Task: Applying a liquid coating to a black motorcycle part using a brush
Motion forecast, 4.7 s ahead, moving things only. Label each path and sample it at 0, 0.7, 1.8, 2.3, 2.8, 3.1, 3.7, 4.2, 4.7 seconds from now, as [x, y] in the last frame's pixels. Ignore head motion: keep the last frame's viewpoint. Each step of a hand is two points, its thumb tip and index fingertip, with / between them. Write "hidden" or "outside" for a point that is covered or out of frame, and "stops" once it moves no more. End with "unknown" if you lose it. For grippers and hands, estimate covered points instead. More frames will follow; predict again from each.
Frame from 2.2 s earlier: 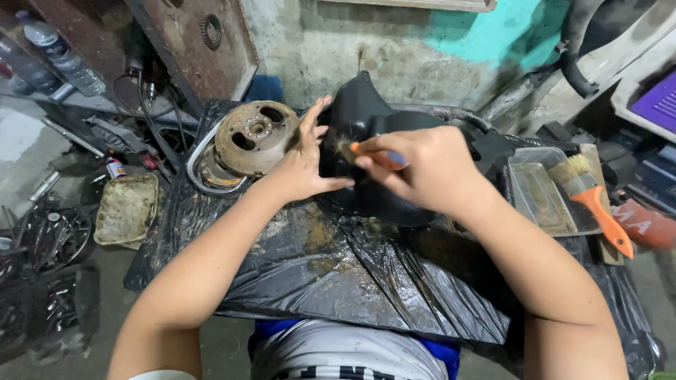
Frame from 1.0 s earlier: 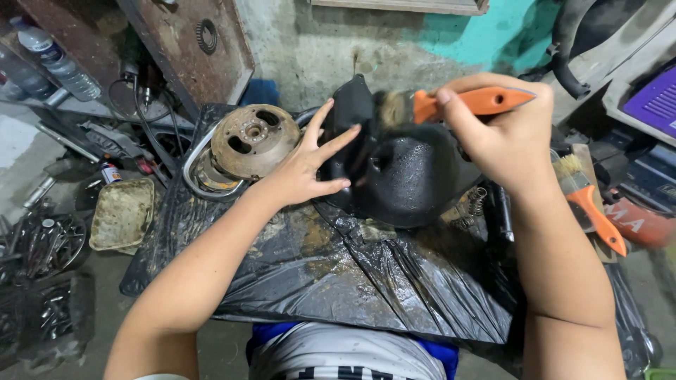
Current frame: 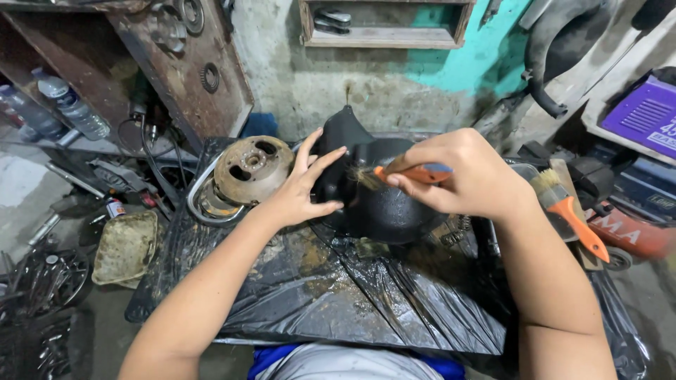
orange-handled paintbrush with a blue-gray tip: [404, 174] [385, 182] [445, 121] [488, 124] [492, 135] [507, 122] [490, 141] [473, 127] [440, 111]
right hand: [391, 184]/[388, 177] [379, 193]/[383, 184] [443, 106]/[449, 130] [483, 110]/[484, 131] [483, 127]/[482, 144] [514, 113]/[498, 133] [475, 138]/[482, 165] [455, 115]/[461, 148] [428, 95]/[430, 116]

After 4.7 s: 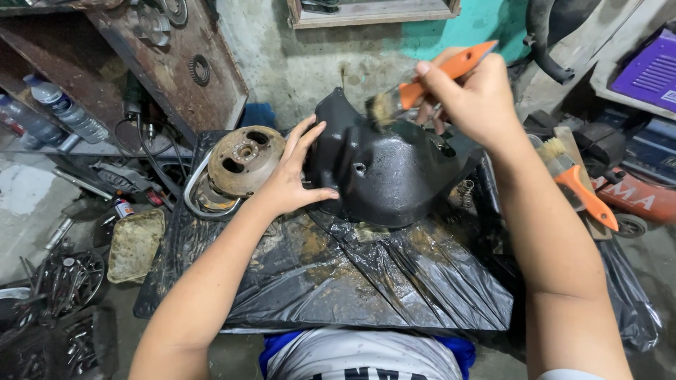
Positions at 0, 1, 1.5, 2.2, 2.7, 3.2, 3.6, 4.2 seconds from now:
orange-handled paintbrush with a blue-gray tip: [429, 82] [450, 78] [481, 95] [490, 96] [479, 116] [467, 103] [452, 76] [378, 121]
right hand: [415, 65]/[419, 88] [450, 62]/[446, 84] [474, 80]/[482, 101] [481, 89]/[490, 113] [471, 113]/[469, 129] [450, 89]/[460, 117] [442, 52]/[439, 71] [374, 132]/[368, 120]

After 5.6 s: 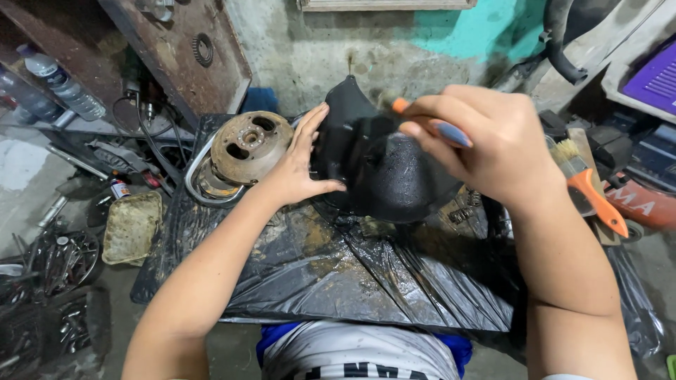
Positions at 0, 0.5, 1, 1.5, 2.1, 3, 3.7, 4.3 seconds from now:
orange-handled paintbrush with a blue-gray tip: [419, 117] [398, 156] [439, 150] [508, 127] [476, 159] [444, 168] [481, 131] [494, 155]
right hand: [406, 126]/[413, 111] [395, 170]/[383, 155] [429, 167]/[425, 149] [501, 138]/[501, 116] [482, 175]/[465, 157] [443, 181]/[435, 170] [479, 147]/[471, 129] [500, 159]/[485, 166]

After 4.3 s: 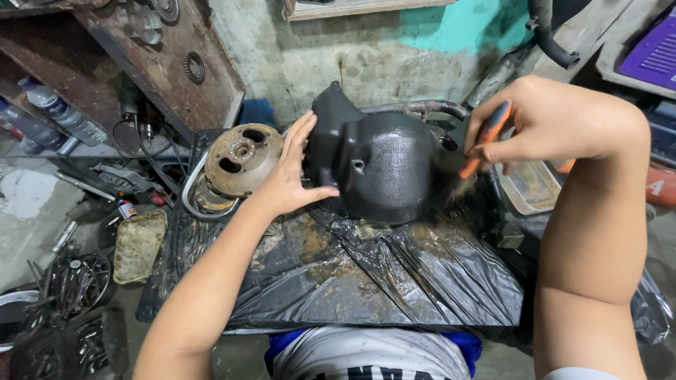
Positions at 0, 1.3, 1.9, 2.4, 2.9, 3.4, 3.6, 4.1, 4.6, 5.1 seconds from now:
orange-handled paintbrush with a blue-gray tip: [478, 150] [491, 93] [494, 89] [493, 97] [474, 119] [475, 104] [476, 93] [455, 84] [419, 92] [368, 128]
right hand: [485, 154]/[471, 162] [482, 71]/[501, 92] [485, 83]/[501, 92] [491, 101]/[493, 102] [470, 115]/[474, 128] [484, 89]/[480, 116] [488, 74]/[479, 97] [439, 54]/[450, 83] [399, 78]/[421, 96] [360, 129]/[361, 118]

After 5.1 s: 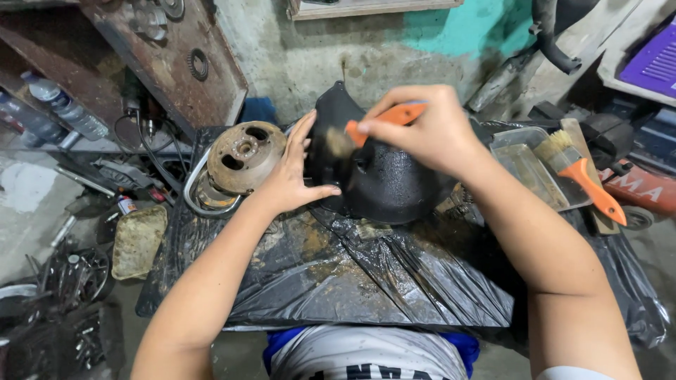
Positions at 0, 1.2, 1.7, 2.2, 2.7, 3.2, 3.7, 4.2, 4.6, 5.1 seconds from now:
orange-handled paintbrush with a blue-gray tip: [372, 127] [342, 168] [351, 141] [419, 99] [337, 176] [359, 151] [394, 112] [395, 103] [369, 112] [388, 100]
left hand: [340, 193]/[315, 114] [337, 211]/[309, 114] [339, 215]/[312, 116] [338, 212]/[332, 128] [339, 211]/[314, 118] [340, 213]/[316, 118] [340, 212]/[316, 119] [340, 213]/[317, 120] [340, 214]/[307, 114] [339, 211]/[311, 117]
right hand: [363, 127]/[365, 116] [331, 164]/[341, 167] [345, 143]/[350, 144] [397, 93]/[415, 96] [331, 177]/[342, 179] [350, 147]/[362, 152] [379, 109]/[383, 110] [384, 94]/[388, 104] [361, 113]/[363, 114] [373, 100]/[387, 100]

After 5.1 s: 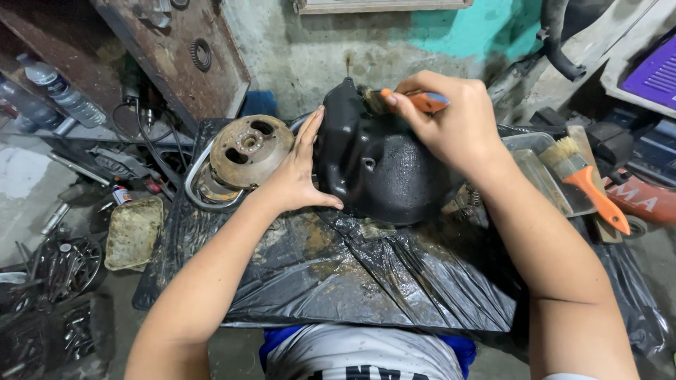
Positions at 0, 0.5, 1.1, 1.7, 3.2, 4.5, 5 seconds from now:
orange-handled paintbrush with a blue-gray tip: [404, 99] [390, 116] [429, 117] [495, 102] [477, 113] [447, 80] [407, 103]
right hand: [388, 99]/[402, 100] [377, 127]/[376, 119] [416, 108]/[430, 125] [481, 78]/[493, 117] [454, 90]/[468, 134] [439, 52]/[436, 78] [392, 91]/[387, 103]

